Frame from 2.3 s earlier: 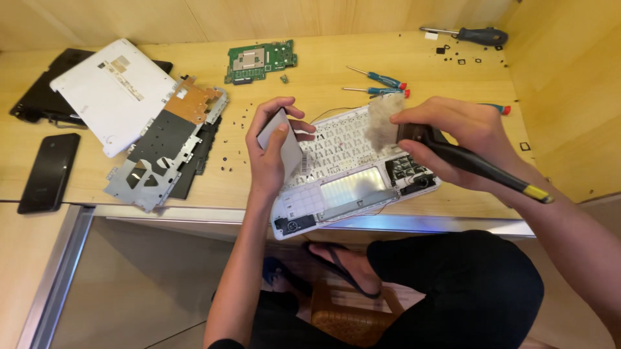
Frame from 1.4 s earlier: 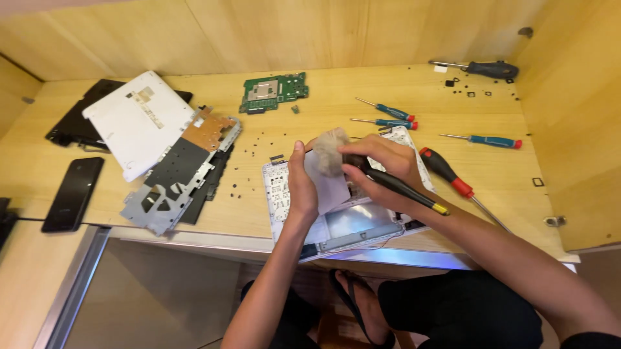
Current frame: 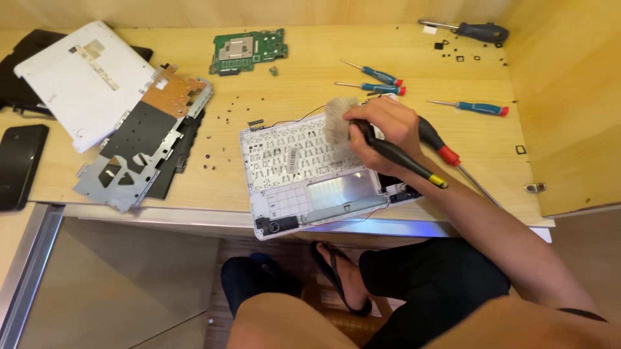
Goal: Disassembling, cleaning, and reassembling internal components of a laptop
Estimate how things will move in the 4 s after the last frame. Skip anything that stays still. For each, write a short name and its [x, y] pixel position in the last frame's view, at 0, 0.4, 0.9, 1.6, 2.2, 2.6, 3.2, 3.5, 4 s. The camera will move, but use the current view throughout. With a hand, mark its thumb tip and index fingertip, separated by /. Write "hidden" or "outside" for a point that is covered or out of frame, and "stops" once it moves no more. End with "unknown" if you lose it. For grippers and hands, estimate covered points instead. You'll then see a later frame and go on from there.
black-handled dusting brush: [378, 145] [394, 135] [376, 176] [362, 180] [343, 202] [352, 195] [333, 194] [339, 176] [388, 131]
white laptop touchpad: hidden [303, 195] [324, 150] [323, 154] [260, 149] [256, 147] [257, 147] [255, 145] [208, 165]
left hand: outside [301, 167]/[331, 153] [299, 115]/[337, 107] [303, 127]/[339, 112] [246, 124]/[259, 101] [257, 129]/[252, 102] [258, 128]/[251, 103] [255, 122]/[246, 99] [185, 153]/[176, 128]
right hand: [352, 123]/[348, 121] [355, 117]/[352, 109] [331, 167]/[332, 163] [332, 178]/[331, 179] [350, 201]/[351, 180] [356, 201]/[358, 189] [332, 201]/[343, 201] [320, 184]/[323, 185] [358, 114]/[356, 102]

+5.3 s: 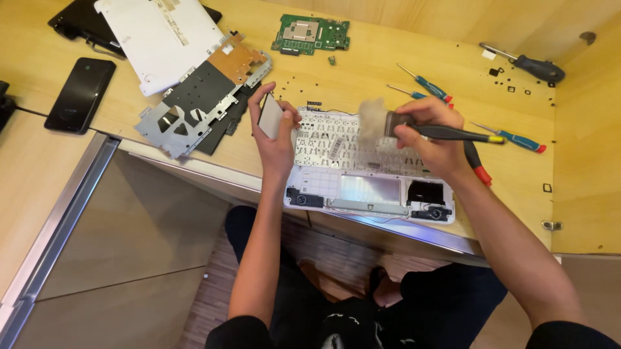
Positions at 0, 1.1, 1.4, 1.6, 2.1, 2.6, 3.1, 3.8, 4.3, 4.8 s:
black-handled dusting brush: [422, 130] [379, 171] [330, 194] [337, 182] [341, 166] [377, 173] [436, 233] [416, 208] [366, 178] [355, 189]
white laptop touchpad: [271, 116] [321, 128] [321, 129] [317, 125] [308, 123] [232, 96] [358, 36] [382, 51] stops
left hand: [286, 114]/[272, 88] [326, 142]/[331, 112] [326, 142]/[330, 113] [324, 141]/[330, 110] [314, 136]/[326, 110] [240, 98]/[240, 92] [359, 30]/[365, 20] [361, 166]/[373, 158] [343, 169]/[363, 167] [341, 166]/[362, 164]
right hand: [394, 132]/[399, 117] [367, 175]/[379, 180] [330, 189]/[327, 182] [320, 185]/[317, 179] [322, 172]/[322, 173] [355, 162]/[352, 161] [411, 211]/[409, 206] [409, 204]/[414, 186] [367, 183]/[374, 179] [346, 189]/[347, 179]

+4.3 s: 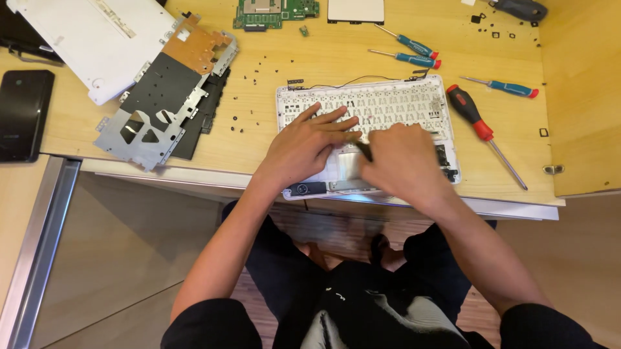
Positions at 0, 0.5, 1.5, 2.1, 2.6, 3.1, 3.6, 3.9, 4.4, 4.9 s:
black-handled dusting brush: [364, 149] [356, 164] [463, 77] [470, 62] [382, 98] [328, 90] [335, 77] [360, 84] [370, 86] [274, 88]
white laptop keyboard chassis: [367, 137] [365, 136] [361, 123] [369, 133] [358, 140] [364, 135] stops
left hand: [337, 145]/[359, 139] [335, 142]/[357, 135] [336, 135]/[354, 120] [343, 143]/[358, 132] [313, 153]/[320, 140] [325, 196]/[320, 174] [280, 134]/[283, 124] [275, 115]/[275, 118] [233, 107]/[233, 106] [323, 203]/[296, 159]
right hand: [366, 155]/[373, 149] [347, 165]/[346, 154] [462, 66]/[459, 78] [448, 77]/[453, 81] [407, 98]/[410, 97] [318, 105]/[316, 105] [325, 97]/[335, 100] [340, 97]/[345, 101] [345, 92]/[349, 98] [296, 99]/[293, 99]

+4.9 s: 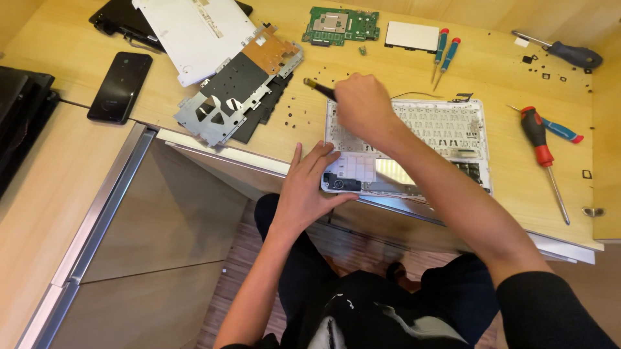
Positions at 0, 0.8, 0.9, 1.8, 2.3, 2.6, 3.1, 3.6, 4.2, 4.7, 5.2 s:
black-handled dusting brush: [330, 94] [368, 91] [356, 91] [353, 115] [341, 153] [349, 136] [367, 142] [385, 140] [385, 167] [380, 144] [388, 133]
left hand: [358, 200]/[340, 155] [357, 195]/[334, 172] [358, 195]/[333, 173] [354, 197]/[313, 165] [355, 199]/[309, 157] [354, 197]/[309, 156] [356, 198]/[313, 153] [355, 197]/[333, 172] stops
right hand: [347, 106]/[345, 106] [356, 98]/[359, 106] [346, 95]/[349, 104] [338, 129]/[342, 128] [333, 167]/[335, 165] [339, 149]/[341, 149] [354, 151]/[354, 144] [377, 146]/[378, 140] [387, 170]/[370, 175] [399, 162]/[396, 155] [393, 149]/[398, 142]

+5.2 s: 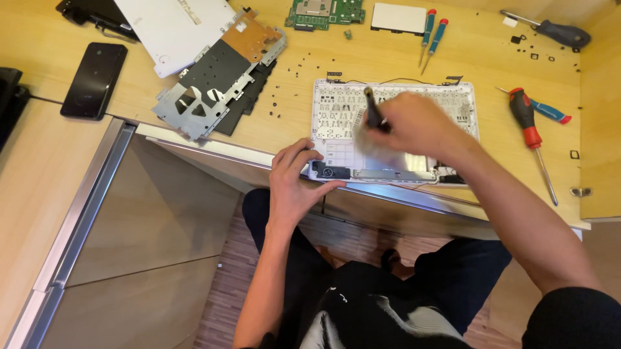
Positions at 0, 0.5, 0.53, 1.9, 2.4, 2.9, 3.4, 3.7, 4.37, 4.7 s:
black-handled dusting brush: [374, 118] [513, 124] [521, 122] [521, 54] [523, 59] [554, 66] [541, 70] [516, 84] [506, 98] [502, 106]
left hand: [343, 185]/[319, 161] [346, 180]/[325, 159] [346, 180]/[326, 159] [428, 191]/[429, 147] [427, 192]/[427, 147] [426, 192]/[429, 145] [429, 192]/[431, 147] [434, 201]/[436, 147] [431, 152]/[419, 117] [359, 54]/[350, 29]
right hand: [379, 134]/[385, 128] [499, 145]/[497, 151] [508, 137]/[505, 141] [497, 60]/[494, 65] [496, 70]/[496, 72] [517, 59]/[517, 57] [529, 60]/[529, 58] [504, 80]/[501, 76] [522, 103]/[494, 84] [521, 86]/[504, 72]

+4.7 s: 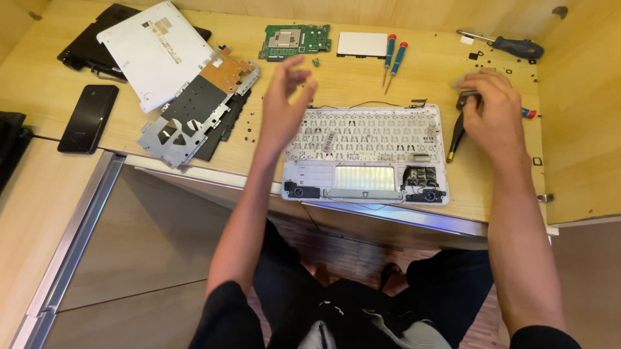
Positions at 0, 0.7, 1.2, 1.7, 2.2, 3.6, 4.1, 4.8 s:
black-handled dusting brush: [461, 118] [453, 136] [456, 135] [460, 120] [500, 98] [464, 127] [453, 112] [448, 95]
perforated metal plate with copper and black patches: [199, 107] [198, 100] [193, 89] [322, 114] [292, 153] [340, 91] [356, 100] [340, 100]
left hand: [315, 82]/[307, 60] [243, 83]/[199, 62] [208, 51]/[205, 35] [325, 56]/[330, 43] [238, 85]/[339, 47] [321, 111]/[394, 68] [334, 119]/[395, 78] [302, 148]/[352, 93]
right hand: [476, 99]/[458, 87] [441, 105]/[445, 91] [444, 107]/[448, 93] [478, 107]/[454, 87] [495, 81]/[506, 69] [435, 167]/[436, 135] [426, 155]/[420, 152] [442, 124]/[451, 93]

